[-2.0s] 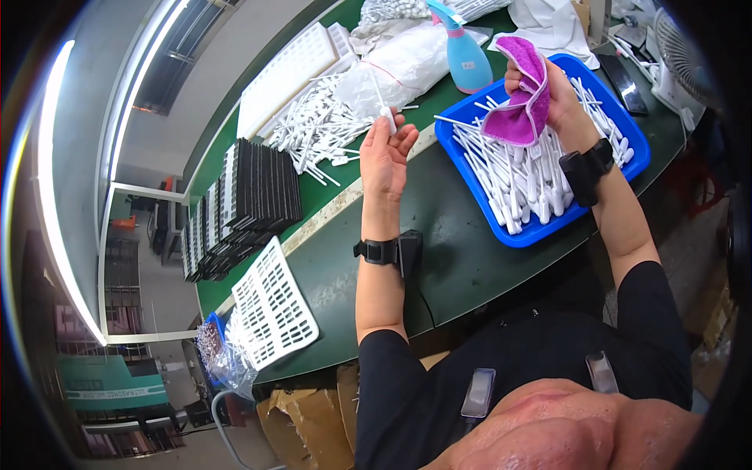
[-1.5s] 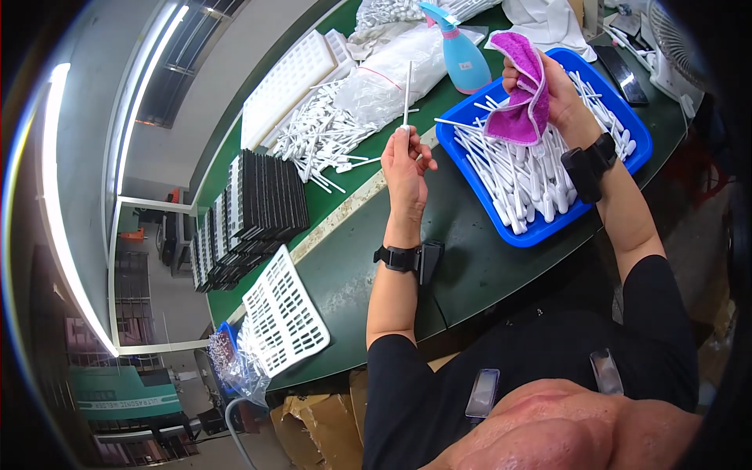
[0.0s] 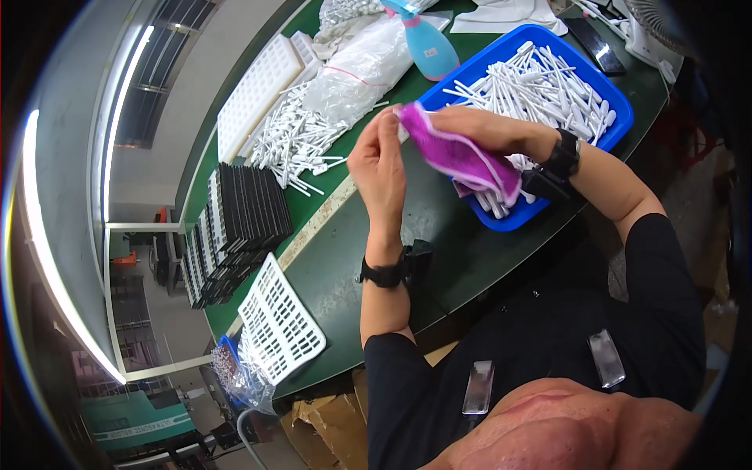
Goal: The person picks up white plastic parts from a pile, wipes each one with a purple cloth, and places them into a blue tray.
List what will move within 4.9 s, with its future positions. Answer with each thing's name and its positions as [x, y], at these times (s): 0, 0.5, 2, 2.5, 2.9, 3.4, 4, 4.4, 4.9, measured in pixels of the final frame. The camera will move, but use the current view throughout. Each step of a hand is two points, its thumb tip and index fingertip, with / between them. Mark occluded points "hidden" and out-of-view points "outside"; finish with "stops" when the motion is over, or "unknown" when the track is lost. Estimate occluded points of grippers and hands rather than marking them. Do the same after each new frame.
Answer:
purple cloth: [461, 155] [465, 165] [570, 86] [497, 64] [498, 79] [496, 79] [493, 78] [477, 70] [460, 111]
white plastic part: hidden hidden [316, 177] [333, 133] [355, 131] [364, 127] [371, 125] [398, 106] [460, 161]
left hand: [389, 122]/[406, 126] [393, 122]/[409, 125] [302, 188]/[307, 182] [304, 142]/[314, 134] [339, 132]/[345, 124] [375, 130]/[373, 118] [378, 133]/[380, 114] [407, 121]/[418, 105] [488, 142]/[498, 153]
right hand: [433, 115]/[421, 127] [427, 134]/[420, 147] [564, 76]/[565, 73] [505, 25]/[490, 38] [496, 40]/[491, 54] [486, 35]/[471, 44] [489, 36]/[468, 41] [492, 31]/[464, 35] [447, 64]/[424, 76]

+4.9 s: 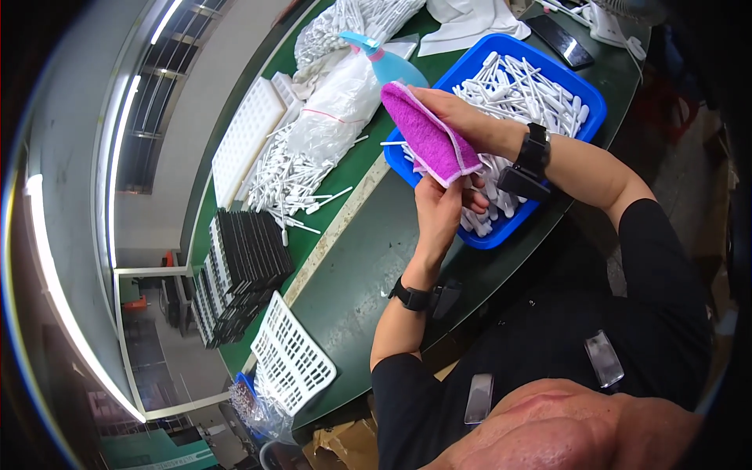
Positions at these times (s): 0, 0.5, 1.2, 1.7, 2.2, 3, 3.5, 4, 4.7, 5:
purple cloth: [430, 135] [419, 125] [428, 147] [430, 175] [524, 97] [457, 81] [454, 94] [441, 112] [408, 123] [411, 148]
white plastic part: [447, 179] [438, 169] [384, 133] [363, 160] [463, 106] [386, 319] stops
white plastic part: [328, 200] [328, 200] [328, 200] [328, 200] [328, 200] [330, 189] [317, 183] [342, 152] [413, 181] [419, 187]
left hand: [460, 162]/[472, 170] [437, 158]/[452, 165] [367, 155]/[385, 158] [308, 175]/[328, 164] [371, 158]/[397, 152] [325, 209]/[321, 206] [322, 196]/[320, 196] [348, 176]/[348, 174] [421, 183]/[432, 188] [431, 188]/[439, 191]
right hand: [410, 92]/[392, 106] [417, 83]/[396, 96] [408, 125]/[402, 146] [401, 161]/[395, 156] [509, 63]/[489, 61] [443, 38]/[425, 48] [433, 47]/[417, 56] [427, 70]/[413, 90] [404, 90]/[390, 101] [392, 104]/[378, 118]

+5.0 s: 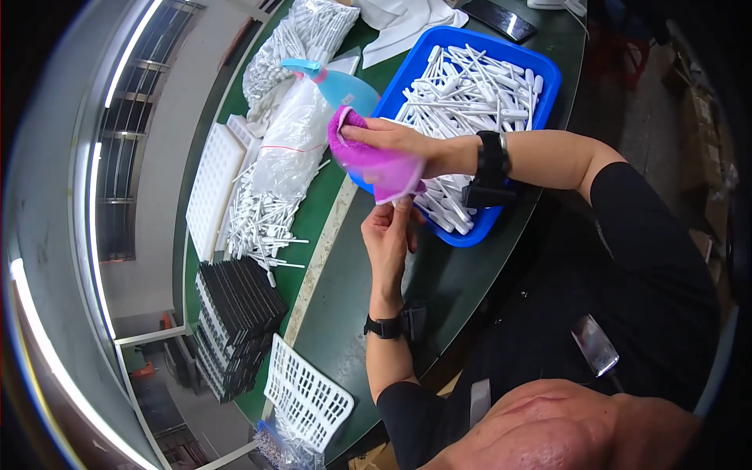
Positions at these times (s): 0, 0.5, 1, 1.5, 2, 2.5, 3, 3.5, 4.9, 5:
purple cloth: [374, 162] [369, 146] [364, 194] [387, 213] [484, 56] [480, 26] [390, 88] [385, 139] [374, 126] [372, 125]
white plastic part: [389, 338] [389, 338] [389, 338] [389, 338] [389, 338] [377, 252] hidden hidden hidden hidden
white plastic part: [390, 200] [414, 190] [327, 139] [330, 223] hidden hidden hidden hidden hidden hidden
white plastic part: [269, 275] [269, 275] [269, 275] [269, 275] [269, 275] [269, 275] [269, 275] [265, 268] [304, 182] [304, 179]
left hand: [403, 197]/[412, 198] [419, 198]/[430, 194] [370, 211]/[382, 209] [281, 241]/[298, 222] [318, 264]/[324, 273] [387, 258]/[376, 253] [365, 203]/[365, 190] [279, 271]/[279, 273] [316, 201]/[334, 197] [316, 202]/[335, 197]
right hand: [345, 122]/[335, 140] [358, 103]/[350, 127] [348, 166]/[350, 188] [376, 209]/[389, 207] [470, 45]/[458, 35] outside [372, 70]/[362, 84] [363, 102]/[362, 118] [361, 83]/[352, 101] [359, 83]/[349, 102]

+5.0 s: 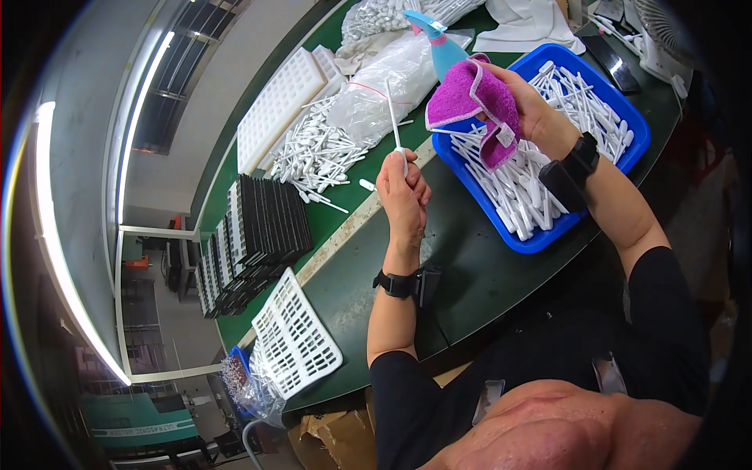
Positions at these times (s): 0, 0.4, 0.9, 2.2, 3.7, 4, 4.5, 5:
purple cloth: [476, 106] [486, 117] [506, 34] [492, 113] [473, 190] [448, 133] [579, 79] [555, 67]
white plastic part: [396, 127] [456, 141] hidden hidden hidden hidden hidden hidden
white plastic part: [369, 186] [369, 186] [388, 203] [389, 146] [415, 163] [405, 155] hidden hidden
left hand: [396, 154]/[414, 156] [426, 158]/[441, 167] [369, 169]/[379, 173] [405, 155]/[409, 146] [386, 150]/[402, 155] [358, 160]/[377, 159] [342, 177]/[342, 182] [320, 198]/[320, 195]
right hand: [478, 63]/[462, 75] [459, 76]/[457, 88] [518, 21]/outside [483, 71]/[472, 82] [444, 168]/[451, 188] [450, 164]/[448, 150] [583, 77]/[580, 67] [551, 35]/[538, 42]

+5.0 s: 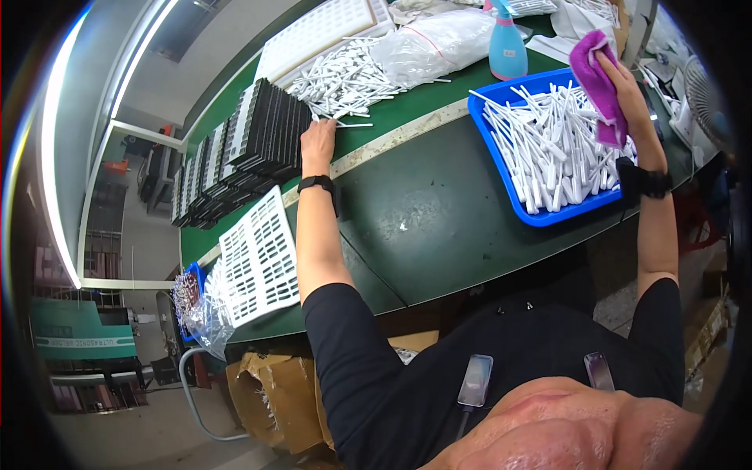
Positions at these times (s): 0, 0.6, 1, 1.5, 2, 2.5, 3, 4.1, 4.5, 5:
purple cloth: [598, 85] [548, 90] [546, 88] [514, 106] [500, 111] [491, 142] [615, 80] [610, 94] [559, 77] [545, 95]
white plastic part: [345, 125] [449, 59] [452, 74] [517, 135] [486, 117] [447, 98] [588, 87] hidden hidden hidden
left hand: [330, 126]/[331, 125] [433, 85]/[443, 84] [438, 97]/[447, 96] [513, 135]/[518, 145] [482, 120]/[485, 126] [414, 79]/[424, 79] [482, 107]/[488, 104] [428, 375]/[430, 378] [364, 128]/[364, 119] [383, 127]/[383, 124]
right hand: [605, 58]/[590, 60] [551, 53]/[542, 64] [562, 54]/[543, 54] [519, 69]/[500, 81] [494, 70]/[479, 87] [470, 111]/[471, 137] [602, 87]/[596, 83] [619, 62]/[596, 62] [556, 42]/[551, 50] [547, 61]/[527, 54]

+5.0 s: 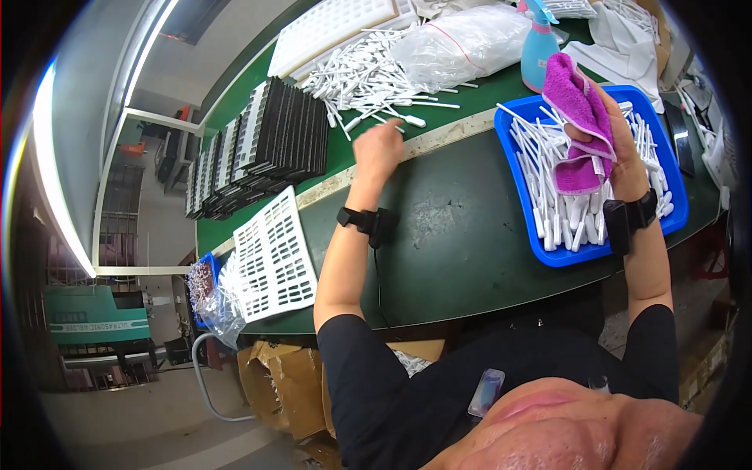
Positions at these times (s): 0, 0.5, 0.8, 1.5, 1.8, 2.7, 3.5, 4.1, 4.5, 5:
purple cloth: [578, 120] [576, 122] [574, 121] [536, 144] [529, 205] [524, 201] [523, 208] stops
white plastic part: hidden hidden [334, 115] [462, 148] [489, 180] [506, 169] [505, 178] stops
left hand: [399, 133]/[399, 129] [349, 128]/[347, 131] [338, 120]/[335, 124] [404, 118]/[418, 121] [442, 127]/[458, 138] [475, 144]/[486, 138] [469, 144]/[480, 137] [472, 145]/[483, 134] [472, 147]/[483, 138] [473, 148]/[485, 143]
right hand: [584, 81]/[562, 71] [582, 82]/[561, 75] [579, 85]/[558, 74] [525, 116]/[510, 97] [510, 199]/[501, 193] [505, 171]/[507, 186] [506, 184]/[513, 195] stops

